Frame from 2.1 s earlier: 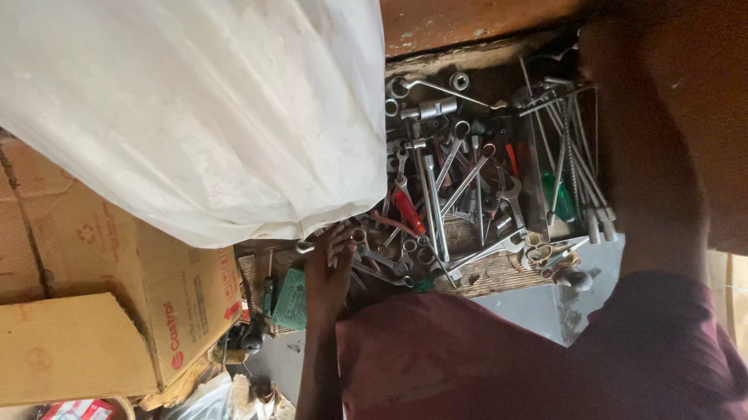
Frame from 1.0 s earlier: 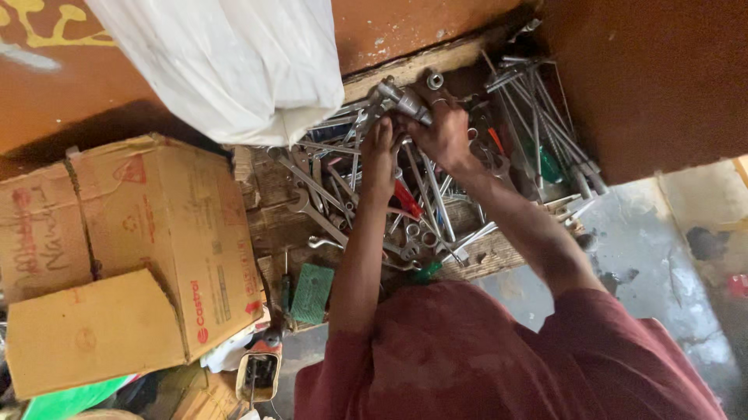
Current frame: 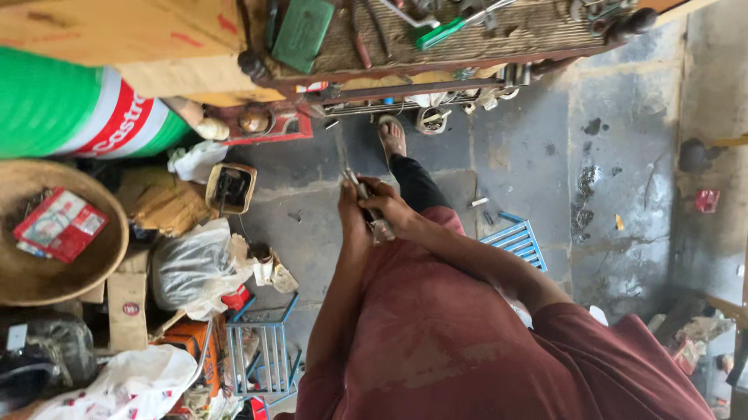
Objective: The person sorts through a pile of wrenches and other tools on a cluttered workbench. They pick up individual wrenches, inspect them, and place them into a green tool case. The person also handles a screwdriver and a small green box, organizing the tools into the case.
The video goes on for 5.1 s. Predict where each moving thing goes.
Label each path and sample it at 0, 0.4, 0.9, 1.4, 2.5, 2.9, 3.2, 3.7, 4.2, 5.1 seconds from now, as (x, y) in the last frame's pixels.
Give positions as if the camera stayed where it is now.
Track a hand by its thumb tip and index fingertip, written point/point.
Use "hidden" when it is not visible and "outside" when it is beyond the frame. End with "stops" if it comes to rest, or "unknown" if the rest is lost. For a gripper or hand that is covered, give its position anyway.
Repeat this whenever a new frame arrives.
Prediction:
thick chrome socket tool: (366, 203) (381, 165) hidden hidden hidden hidden hidden hidden hidden hidden
left hand: (347, 184)/(360, 177) (364, 176)/(362, 161) (336, 152)/(346, 146) (418, 63)/(416, 18) outside outside outside outside outside outside
right hand: (362, 203)/(355, 181) (374, 154)/(370, 155) (362, 77)/(358, 76) (423, 75)/(421, 44) outside (430, 9)/outside outside outside outside outside

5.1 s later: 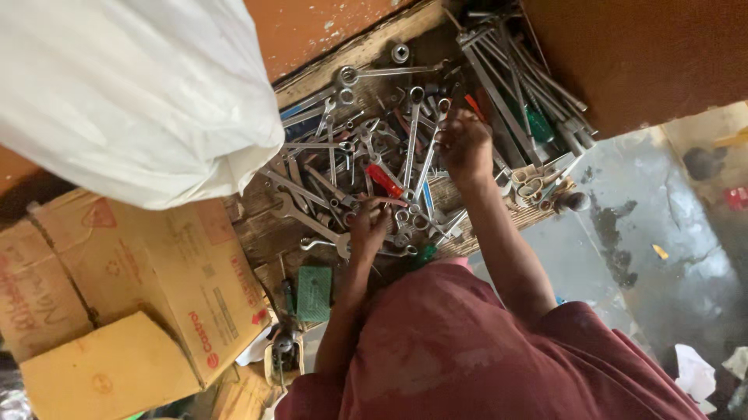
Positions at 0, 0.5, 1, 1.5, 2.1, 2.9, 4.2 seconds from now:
left hand: (387, 207)/(385, 195) (364, 190)/(356, 178) (379, 183)/(372, 169) (411, 193)/(411, 184) (413, 199)/(412, 192) (424, 167)/(425, 158) (463, 192)/(458, 168)
right hand: (459, 121)/(455, 119) (363, 192)/(359, 176) (395, 163)/(396, 158) (521, 164)/(536, 158) (546, 156)/(557, 153) (432, 153)/(440, 147) (492, 163)/(495, 148)

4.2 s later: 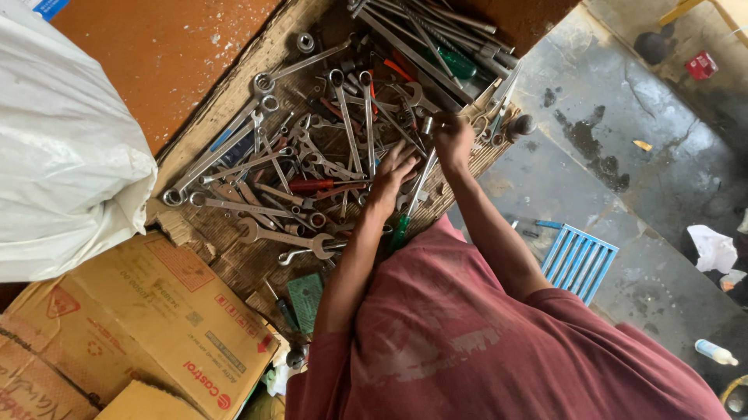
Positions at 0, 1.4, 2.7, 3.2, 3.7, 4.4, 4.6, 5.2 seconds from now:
bunch of large dark and chrome sockets: (305, 42) (305, 42) (305, 42) (305, 42) (305, 42) (309, 59) (336, 160) (429, 331)
left hand: (416, 156)/(406, 135) (391, 154)/(387, 138) (363, 153)/(362, 137) (358, 155)/(359, 139) (323, 155)/(323, 138) (318, 215)/(310, 191) (312, 251)/(303, 225) (408, 317)/(410, 312)
right hand: (435, 118)/(433, 102) (396, 116)/(402, 98) (458, 108)/(458, 106) (399, 98)/(395, 89) (344, 79)/(336, 64) (305, 26)/(311, 32) (334, 140)/(323, 154) (429, 328)/(417, 325)

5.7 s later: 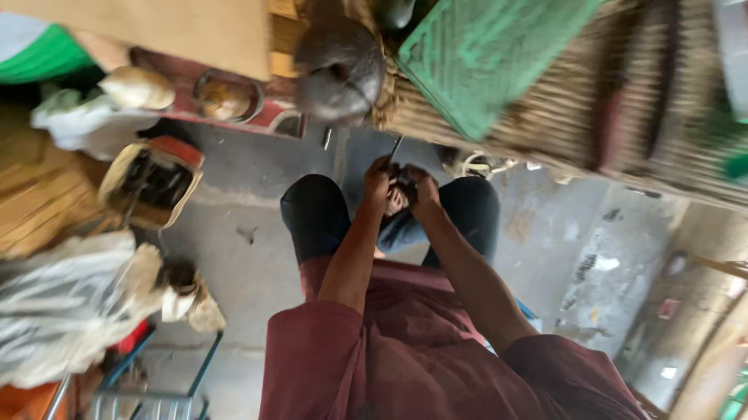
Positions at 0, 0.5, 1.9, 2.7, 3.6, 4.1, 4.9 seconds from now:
bunch of large dark and chrome sockets: (401, 183) (405, 168) hidden hidden hidden hidden hidden
left hand: (397, 140)/(402, 130) (408, 129)/(409, 120) outside outside outside outside outside
right hand: (402, 148)/(397, 139) (409, 127)/(404, 118) outside outside outside outside outside

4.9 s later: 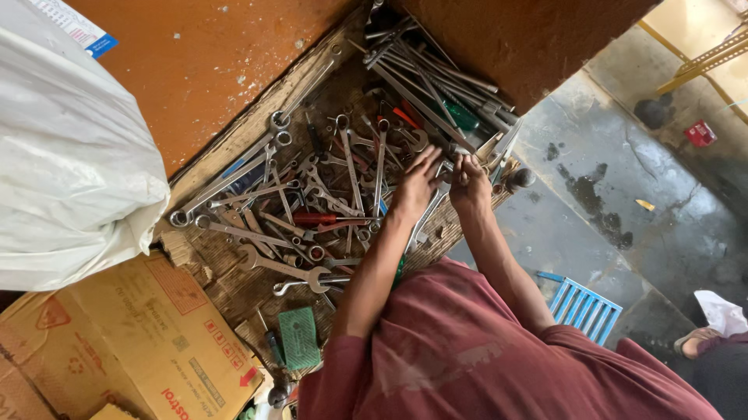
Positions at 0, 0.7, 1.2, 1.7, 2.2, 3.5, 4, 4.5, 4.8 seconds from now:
short chrome socket: (458, 161) (462, 159) (458, 167) (421, 192) (384, 216) (477, 327) (469, 288) (465, 331) (420, 331)
left hand: (428, 156)/(433, 140) (474, 167)/(457, 137) (465, 169)/(455, 148) (428, 232)/(421, 212) (386, 224)/(377, 207) (487, 336)/(481, 318) (465, 354)/(461, 342) (459, 353)/(453, 338) (428, 356)/(414, 335)
right hand: (469, 153)/(472, 145) (498, 163)/(484, 144) (476, 162)/(465, 158) (409, 159)/(405, 141) (396, 215)/(391, 203) (476, 325)/(467, 314) (473, 282)/(469, 278) (469, 312)/(465, 309) (421, 330)/(413, 324)

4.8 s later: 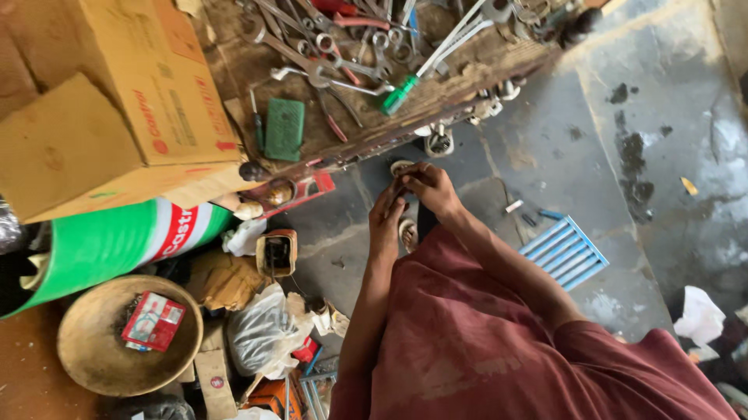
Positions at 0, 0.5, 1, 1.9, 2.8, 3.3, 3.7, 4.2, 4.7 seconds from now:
green-handled screwdriver: (400, 94) (400, 94) (400, 94) (400, 94) (400, 94) (400, 94) (400, 94) (416, 95) (406, 102)
left hand: (401, 200)/(396, 181) (337, 118)/(339, 110) (325, 86)/(327, 88) (486, 16)/outside (430, 82)/(429, 72) (329, 33)/(317, 23) (324, 40)/(313, 16) (423, 110)/(406, 101) (392, 92)/(391, 80)
right hand: (404, 176)/(400, 170) (342, 97)/(336, 85) (317, 68)/(297, 54) (497, 10)/outside (432, 12)/(433, 5) (333, 35)/(321, 13) (396, 4)/outside (441, 73)/(435, 59) (393, 81)/(408, 69)

